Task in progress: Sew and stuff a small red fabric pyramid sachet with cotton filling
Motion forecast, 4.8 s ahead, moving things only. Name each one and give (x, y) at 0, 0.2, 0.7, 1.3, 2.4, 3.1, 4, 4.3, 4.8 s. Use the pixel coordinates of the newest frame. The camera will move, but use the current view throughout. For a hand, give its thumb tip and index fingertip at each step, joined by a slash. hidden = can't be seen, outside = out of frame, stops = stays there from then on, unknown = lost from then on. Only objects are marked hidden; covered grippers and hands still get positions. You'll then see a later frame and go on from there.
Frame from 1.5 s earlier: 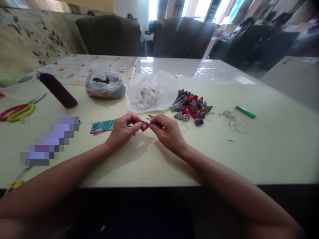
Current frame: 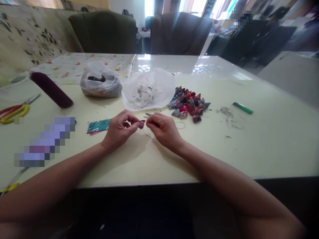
small red fabric pyramid sachet: (141, 124) (141, 124) (142, 124) (142, 124) (143, 128) (142, 126) (98, 96) (130, 115) (134, 125)
sewing needle with dark thread: (146, 121) (145, 121) (146, 121) (145, 120) (146, 124) (146, 123) (180, 99) (159, 108) (148, 117)
left hand: (141, 122)/(139, 125) (142, 123)/(140, 126) (142, 122)/(141, 123) (140, 121)/(140, 122) (142, 125)/(140, 127) (143, 123)/(141, 125) (94, 91)/(92, 92) (127, 112)/(128, 112) (143, 132)/(143, 134)
right hand: (148, 123)/(148, 129) (147, 124)/(148, 129) (147, 122)/(146, 127) (146, 121)/(141, 125) (146, 123)/(145, 127) (147, 122)/(147, 121) (181, 97)/(182, 102) (161, 108)/(162, 112) (142, 128)/(146, 129)

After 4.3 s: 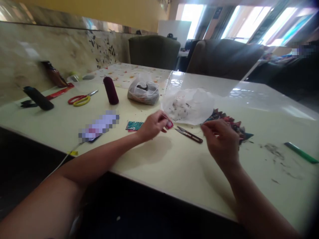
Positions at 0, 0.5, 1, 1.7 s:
small red fabric pyramid sachet: (169, 124) (171, 133) (172, 143) (176, 146)
sewing needle with dark thread: (201, 125) (190, 131) (177, 137) hidden
left hand: (168, 121)/(168, 121) (178, 143)/(177, 144) (176, 149)/(178, 150) (180, 141)/(178, 141)
right hand: (204, 126)/(203, 130) (179, 139)/(182, 141) (181, 140)/(180, 146) (268, 111)/(270, 111)

